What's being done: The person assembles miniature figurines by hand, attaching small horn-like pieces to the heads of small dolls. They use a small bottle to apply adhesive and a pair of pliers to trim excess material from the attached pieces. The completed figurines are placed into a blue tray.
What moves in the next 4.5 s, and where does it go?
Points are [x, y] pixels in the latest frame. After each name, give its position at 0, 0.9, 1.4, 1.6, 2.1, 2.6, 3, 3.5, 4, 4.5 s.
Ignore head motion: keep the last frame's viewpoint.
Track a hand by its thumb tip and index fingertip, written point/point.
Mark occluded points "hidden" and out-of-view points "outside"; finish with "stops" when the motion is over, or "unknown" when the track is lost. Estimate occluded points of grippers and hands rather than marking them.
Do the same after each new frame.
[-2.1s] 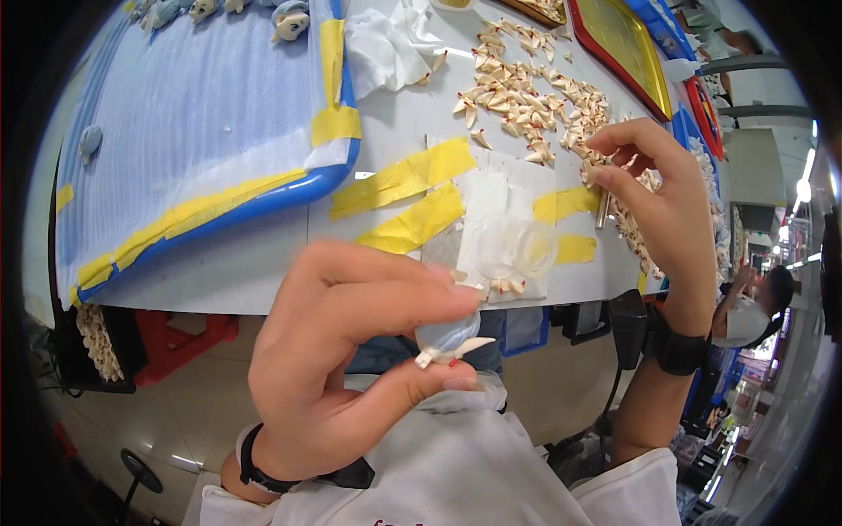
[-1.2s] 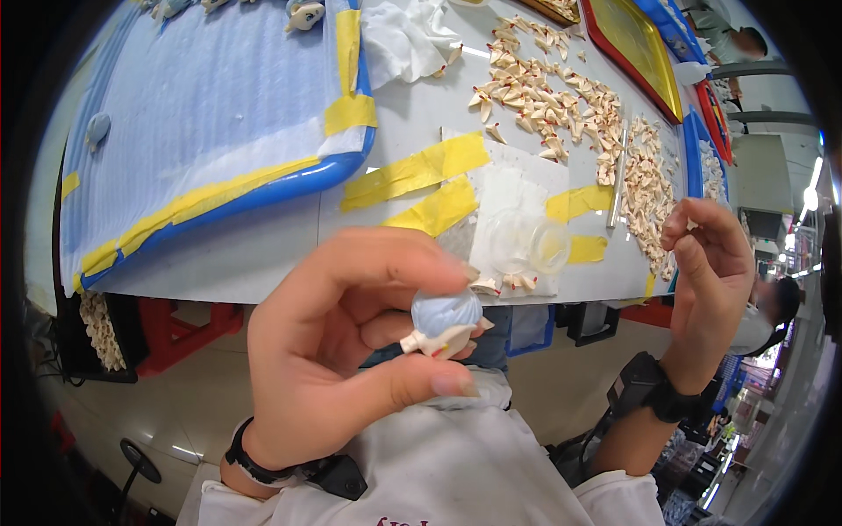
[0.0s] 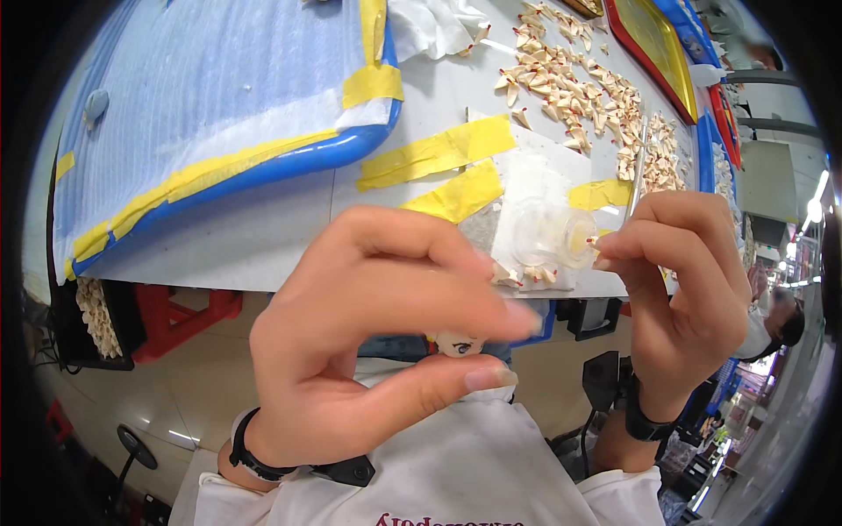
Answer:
blue-haired doll head: [458, 345] [497, 339] [514, 355] [515, 362] [509, 354] [518, 352] [519, 359] [488, 363] [450, 366] [403, 369]
small cream horn-like piece: [593, 242] [620, 314] [557, 352] [553, 360] [546, 356] [556, 362] [555, 364] hidden hidden hidden
left hand: [485, 390]/[475, 322] [546, 431]/[486, 276] [528, 454]/[494, 310] [550, 461]/[502, 310] [536, 442]/[490, 309] [533, 431]/[507, 311] [529, 418]/[523, 325] [539, 395]/[581, 376] [563, 423]/[583, 393] [434, 414]/[409, 323]
right hand: [622, 248]/[630, 240] [612, 335]/[636, 305] [551, 378]/[575, 355] [549, 399]/[576, 368] [558, 399]/[564, 361] [543, 389]/[562, 369] [549, 403]/[568, 361] [613, 414]/[603, 313] [591, 413]/[605, 337] [588, 49]/[573, 22]

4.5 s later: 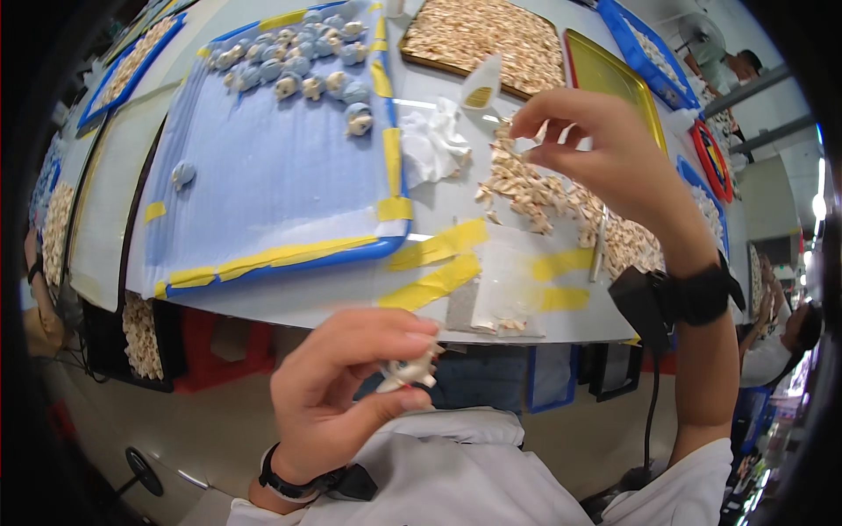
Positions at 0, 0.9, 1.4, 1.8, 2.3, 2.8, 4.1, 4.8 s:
blue-haired doll head: [410, 368] [432, 405] [442, 432] [423, 435] [415, 430] [425, 443] [408, 425] [423, 410]
white wiping tissue: [447, 131] [471, 406] [473, 435] [459, 430] [491, 418] [487, 447] [560, 122] [465, 120]
left hand: [429, 403]/[414, 340] [457, 465]/[431, 371] [463, 483]/[446, 397] [445, 480]/[424, 397] [434, 477]/[413, 392] [454, 475]/[421, 417] [438, 446]/[394, 410] [454, 432]/[409, 396]
right hand: [540, 154]/[528, 135] [509, 430]/[478, 405] [470, 449]/[483, 444] [449, 447]/[446, 445] [486, 437]/[490, 430] [487, 453]/[475, 432] [585, 123]/[575, 105] [539, 390]/[541, 252]

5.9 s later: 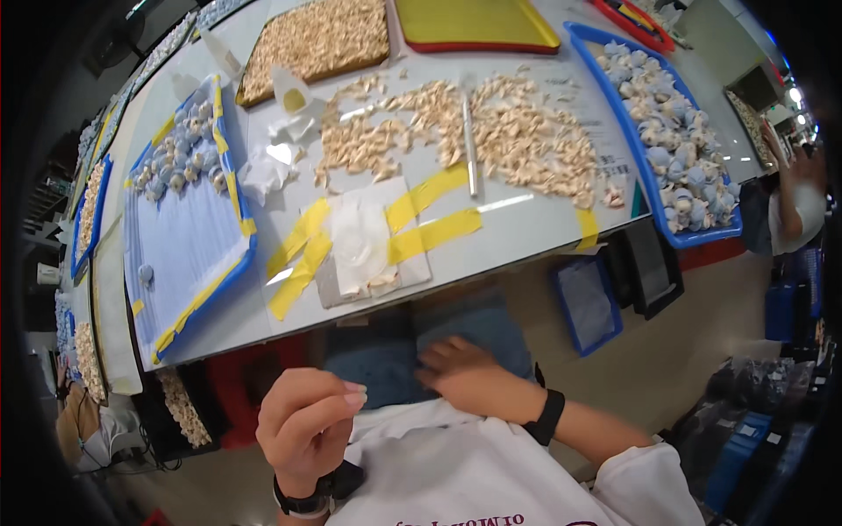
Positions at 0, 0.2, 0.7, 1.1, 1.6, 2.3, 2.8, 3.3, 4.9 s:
left hand: [351, 400]/[352, 399] [325, 406]/[320, 406] [220, 401]/[218, 400] [153, 371]/[150, 368] [141, 292]/[138, 285] [130, 314]/[129, 307] [142, 300]/[143, 293] [151, 305]/[152, 293] [153, 334]/[156, 324]
right hand: [439, 386]/[425, 377] [439, 385]/[427, 380] [716, 163]/[711, 139] [679, 136]/[666, 103] [693, 115]/[674, 76] [670, 127]/[660, 101] [673, 118]/[658, 85] [664, 148]/[663, 101] [654, 108]/[626, 86]

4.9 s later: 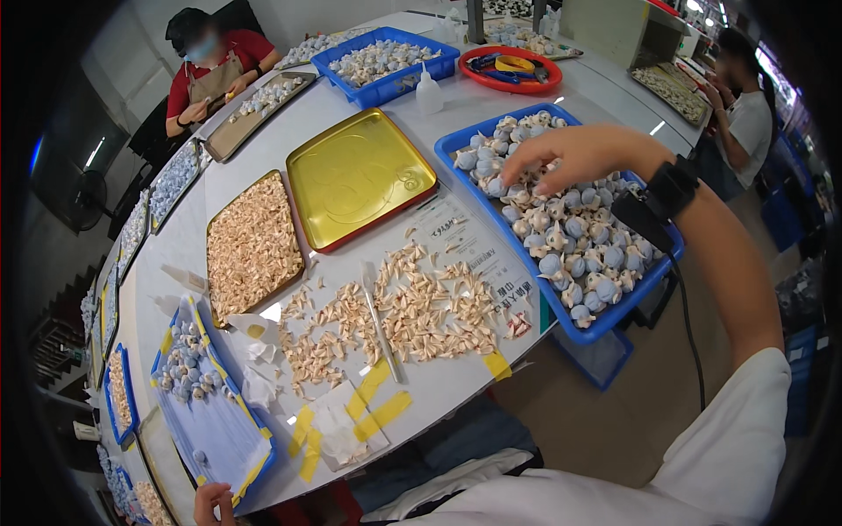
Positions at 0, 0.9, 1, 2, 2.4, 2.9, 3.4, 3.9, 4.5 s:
blue-haired doll head: hidden hidden hidden hidden hidden hidden [200, 445] [311, 498] [307, 476]
blue-haired doll head: hidden hidden hidden hidden hidden [213, 433] [245, 435] stops
small cream horn-like piece: hidden hidden hidden hidden hidden hidden [424, 304] [412, 346] [392, 413]
left hand: [223, 497]/[222, 490] [222, 492]/[223, 488] [222, 490]/[222, 486] [183, 431]/[175, 412] [205, 359]/[191, 334] [227, 445]/[217, 420] [209, 457]/[199, 437] [312, 512]/[316, 481] [292, 486]/[310, 457]
right hand: [544, 194]/[511, 185] [536, 187]/[506, 151] [522, 188]/[491, 154] [574, 208]/[548, 164] [611, 295]/[585, 262] [611, 289]/[602, 273] [428, 302]/[431, 291] [464, 344]/[458, 332] [391, 418]/[394, 401]

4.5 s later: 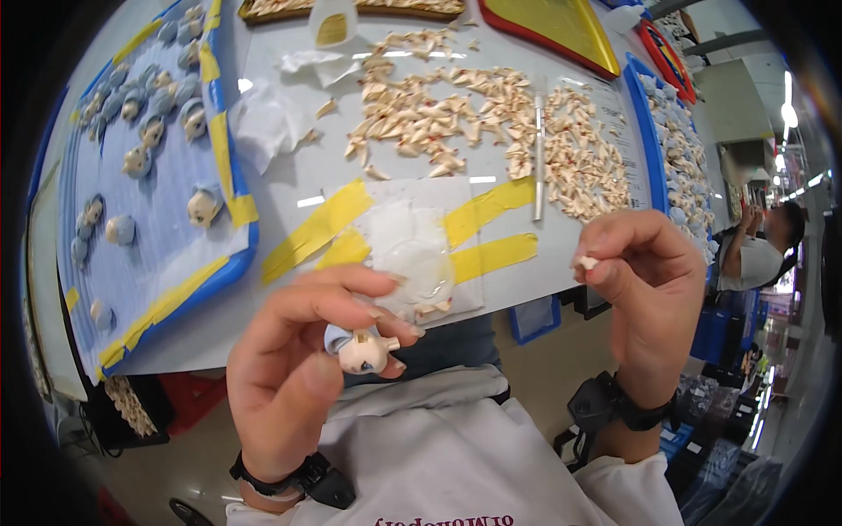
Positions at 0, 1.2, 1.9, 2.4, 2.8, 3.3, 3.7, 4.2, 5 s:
blue-haired doll head: [359, 348] [343, 358] [418, 380] [432, 381] [302, 356] [302, 358] [322, 372] [348, 392] [384, 401]
small cream horn-like piece: [587, 263] [420, 282] [502, 420] [451, 424] [323, 370] [323, 376] [336, 386] [326, 400] hidden
small cream horn-like piece: hidden hidden hidden hidden hidden hidden [564, 257] [458, 273] [412, 407]
left hand: [344, 382]/[347, 296] [366, 415]/[339, 318] [442, 427]/[418, 354] [433, 411]/[423, 390] [374, 412]/[283, 340] [364, 414]/[267, 335] [385, 424]/[306, 338] [391, 436]/[330, 392] [414, 455]/[362, 359]
right hand: [583, 270]/[600, 247] [457, 270]/[447, 260] [484, 426]/[529, 390] [468, 383]/[477, 407] [541, 177]/[546, 153] [538, 140]/[529, 125] [577, 258]/[581, 238] [504, 268]/[490, 263] [412, 407]/[433, 404]

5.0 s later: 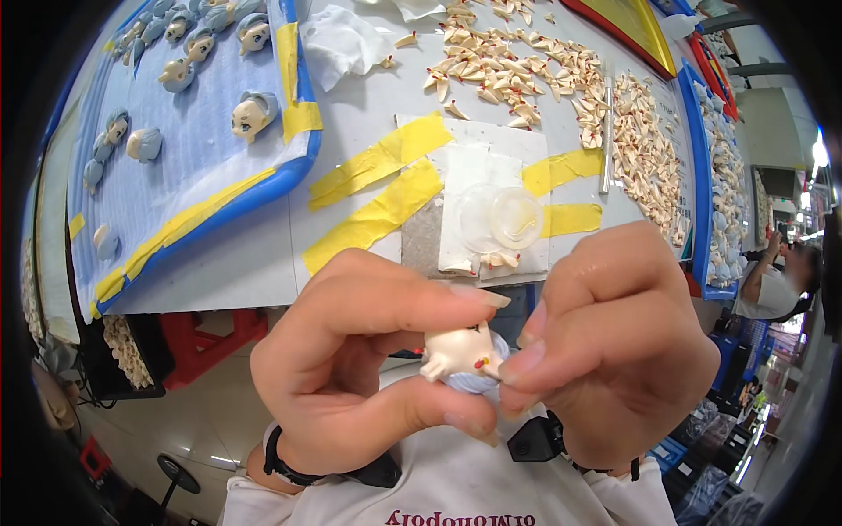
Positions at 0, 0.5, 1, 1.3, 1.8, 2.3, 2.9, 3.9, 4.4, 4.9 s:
blue-haired doll head: [145, 145] [145, 145] [145, 145] [173, 153] [188, 251] [441, 304] hidden [359, 303] [358, 304] [351, 298]
small translucent glue bottle: outside outside outside outside outside outside outside [640, 187] [638, 194] [667, 178]
left hand: [493, 426]/[437, 303] [527, 406]/[503, 340] [125, 189]/[113, 141] [170, 167]/[180, 126] [179, 319]/[170, 208] [451, 368]/[421, 273] [426, 370]/[426, 315] [376, 375]/[341, 268] [383, 366]/[360, 274] [379, 356]/[361, 269]
right hand: [484, 369]/[529, 360] [530, 433]/[561, 297] [763, 222]/[764, 201] [670, 174]/[668, 149] [703, 157]/[695, 153] [667, 253]/[651, 240] outside [680, 201]/[636, 150] [654, 209]/[642, 156] [702, 181]/[664, 139]

